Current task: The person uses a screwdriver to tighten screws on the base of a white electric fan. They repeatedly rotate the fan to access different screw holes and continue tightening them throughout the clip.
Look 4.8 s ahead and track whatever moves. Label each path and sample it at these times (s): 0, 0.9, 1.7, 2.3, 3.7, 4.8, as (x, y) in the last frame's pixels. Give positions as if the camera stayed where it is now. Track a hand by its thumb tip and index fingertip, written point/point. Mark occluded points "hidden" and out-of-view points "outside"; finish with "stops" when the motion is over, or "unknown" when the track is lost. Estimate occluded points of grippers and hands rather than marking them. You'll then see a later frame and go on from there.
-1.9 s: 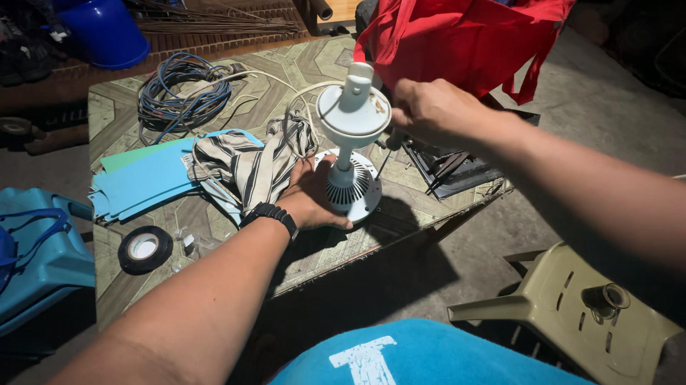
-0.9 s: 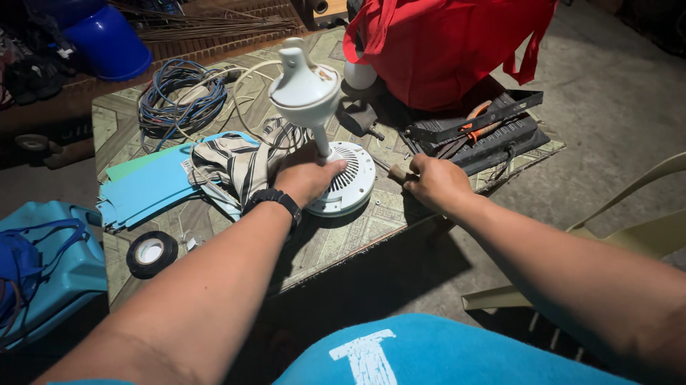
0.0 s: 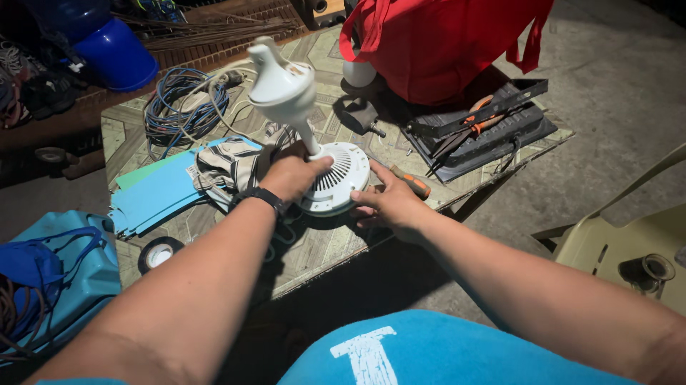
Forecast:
white electric fan: (307, 134) (299, 113) (299, 112) (311, 128) (311, 141) (312, 149)
left hand: (331, 160)/(317, 164) (314, 125)/(337, 133) (304, 111)/(316, 117) (309, 121)/(319, 118) (300, 133)/(317, 122) (323, 159)/(325, 151)
right hand: (352, 197)/(364, 161) (389, 123)/(332, 135) (379, 136)/(334, 134) (382, 153)/(336, 143) (367, 175)/(341, 149) (370, 190)/(357, 168)

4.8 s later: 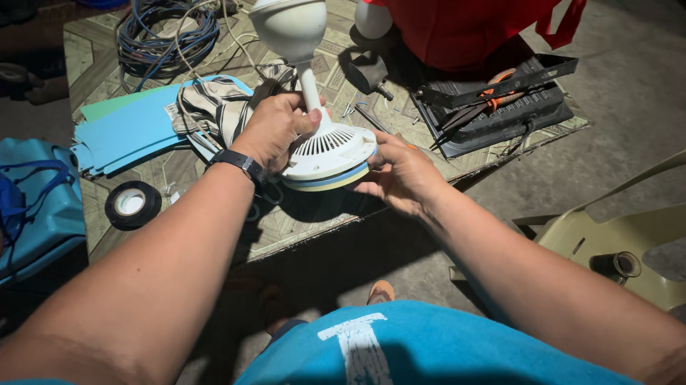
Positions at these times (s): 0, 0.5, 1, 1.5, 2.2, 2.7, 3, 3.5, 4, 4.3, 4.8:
white electric fan: (312, 102) (310, 95) (301, 89) (301, 84) (314, 92) (316, 98) (314, 102) (315, 103) (316, 103) (314, 111) (315, 114)
orange-handled screwdriver: (375, 122) (375, 122) (375, 122) (375, 122) (395, 142) (435, 101) (406, 140) (404, 146) (397, 135) (394, 134) (361, 142)
left hand: (323, 115)/(326, 107) (323, 111)/(323, 102) (314, 104)/(317, 94) (316, 98)/(314, 94) (327, 120)/(311, 122) (327, 134)/(315, 116) (325, 134)/(312, 115) (326, 136)/(313, 118) (324, 134)/(312, 118) (326, 141)/(312, 120) (325, 147)/(312, 121)
right hand: (372, 159)/(360, 131) (367, 156)/(348, 133) (389, 150)/(391, 124) (376, 108)/(365, 111) (410, 165)/(413, 150) (459, 94)/(457, 77) (440, 119)/(437, 107) (435, 123)/(433, 111) (426, 111)/(424, 100) (421, 110)/(420, 97) (391, 121)/(383, 96)

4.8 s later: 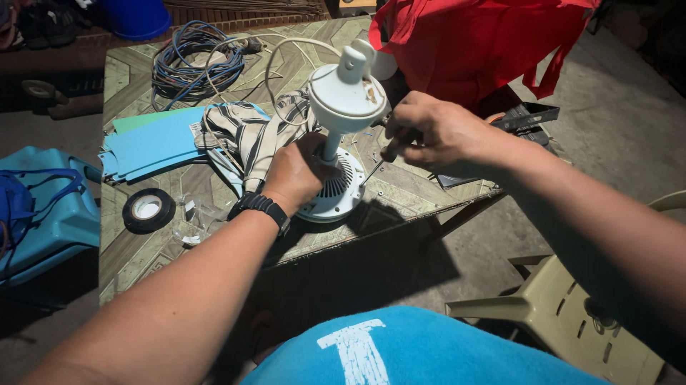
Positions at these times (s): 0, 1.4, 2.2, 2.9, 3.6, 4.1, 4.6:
orange-handled screwdriver: (390, 153) (390, 150) (388, 152) (404, 149) (399, 149) (391, 151) (395, 154)
right hand: (402, 150)/(396, 128) (397, 139)/(408, 121) (388, 144)/(402, 121) (407, 138)/(417, 121) (404, 137)/(414, 120) (394, 138)/(404, 114) (406, 155)/(402, 130)

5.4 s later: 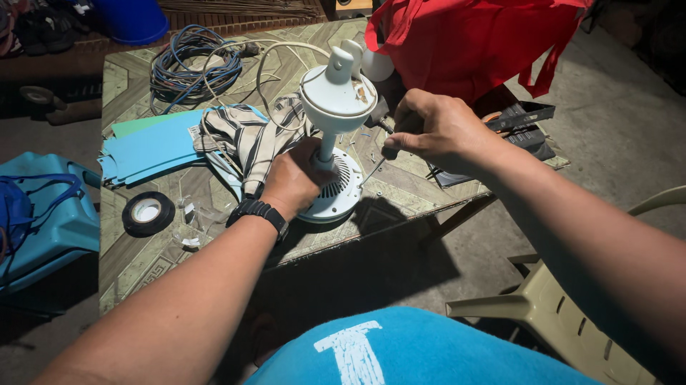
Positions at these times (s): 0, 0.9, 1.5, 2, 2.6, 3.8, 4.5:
white electric fan: (328, 141) (330, 140) (330, 141) (332, 142) (333, 142) (331, 133) (319, 113)
orange-handled screwdriver: (390, 151) (386, 148) (389, 148) (385, 152) (384, 151) (448, 159) (408, 169)
left hand: (338, 175)/(326, 151) (339, 175)/(326, 150) (338, 176)/(327, 151) (339, 176)/(326, 151) (339, 172)/(327, 149) (342, 161)/(327, 145) (333, 124)/(321, 142)
right hand: (391, 142)/(404, 122) (381, 135)/(395, 118) (384, 134)/(401, 119) (380, 141)/(393, 119) (389, 140)/(404, 117) (454, 139)/(454, 146) (393, 164)/(399, 160)

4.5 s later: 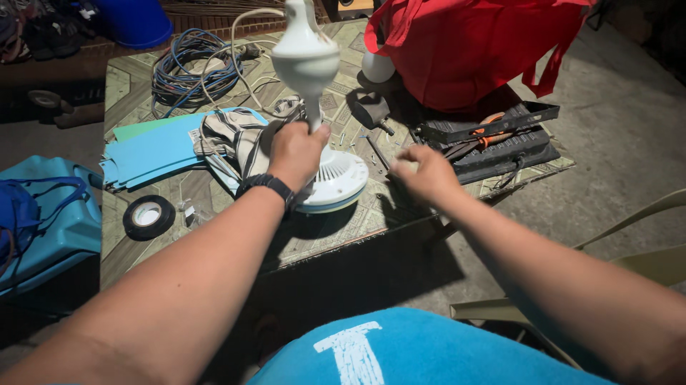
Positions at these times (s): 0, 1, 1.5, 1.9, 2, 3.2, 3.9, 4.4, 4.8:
white electric fan: (314, 115) (337, 152) (343, 156) (341, 163) (340, 165) (340, 130) (340, 127) (347, 138) (345, 138)
left hand: (328, 126)/(317, 144) (357, 125)/(365, 134) (362, 125)/(370, 135) (351, 129)/(361, 137) (333, 133)/(343, 139) (335, 95)/(349, 110) (322, 79)/(352, 82) (341, 101)/(356, 107) (346, 105)/(358, 113)
right hand: (390, 165)/(395, 161) (360, 77)/(339, 89) (360, 78)/(332, 89) (370, 94)/(349, 99) (373, 101)/(357, 105) (409, 121)/(396, 129) (414, 139)/(405, 135) (430, 149)/(416, 136) (429, 171)/(397, 148)

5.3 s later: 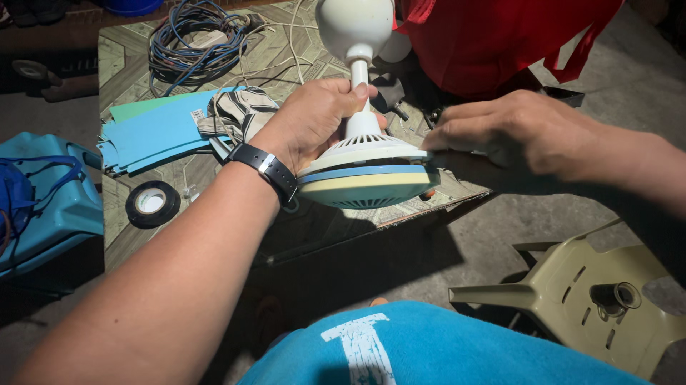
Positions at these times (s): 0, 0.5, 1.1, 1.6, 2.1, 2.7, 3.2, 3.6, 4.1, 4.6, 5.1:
white electric fan: (362, 123) (362, 122) (370, 129) (348, 118) (347, 125) (353, 133) (354, 138) stops
left hand: (366, 89)/(376, 97) (364, 92)/(375, 99) (375, 103)/(388, 103) (348, 87)/(363, 88) (354, 115)/(360, 114) (363, 143)/(365, 131) (362, 164)/(357, 140) stops
right hand: (481, 145)/(422, 138) (447, 174)/(419, 144) (430, 164)/(433, 169) (454, 190)/(445, 189) (404, 190)/(397, 198) stops

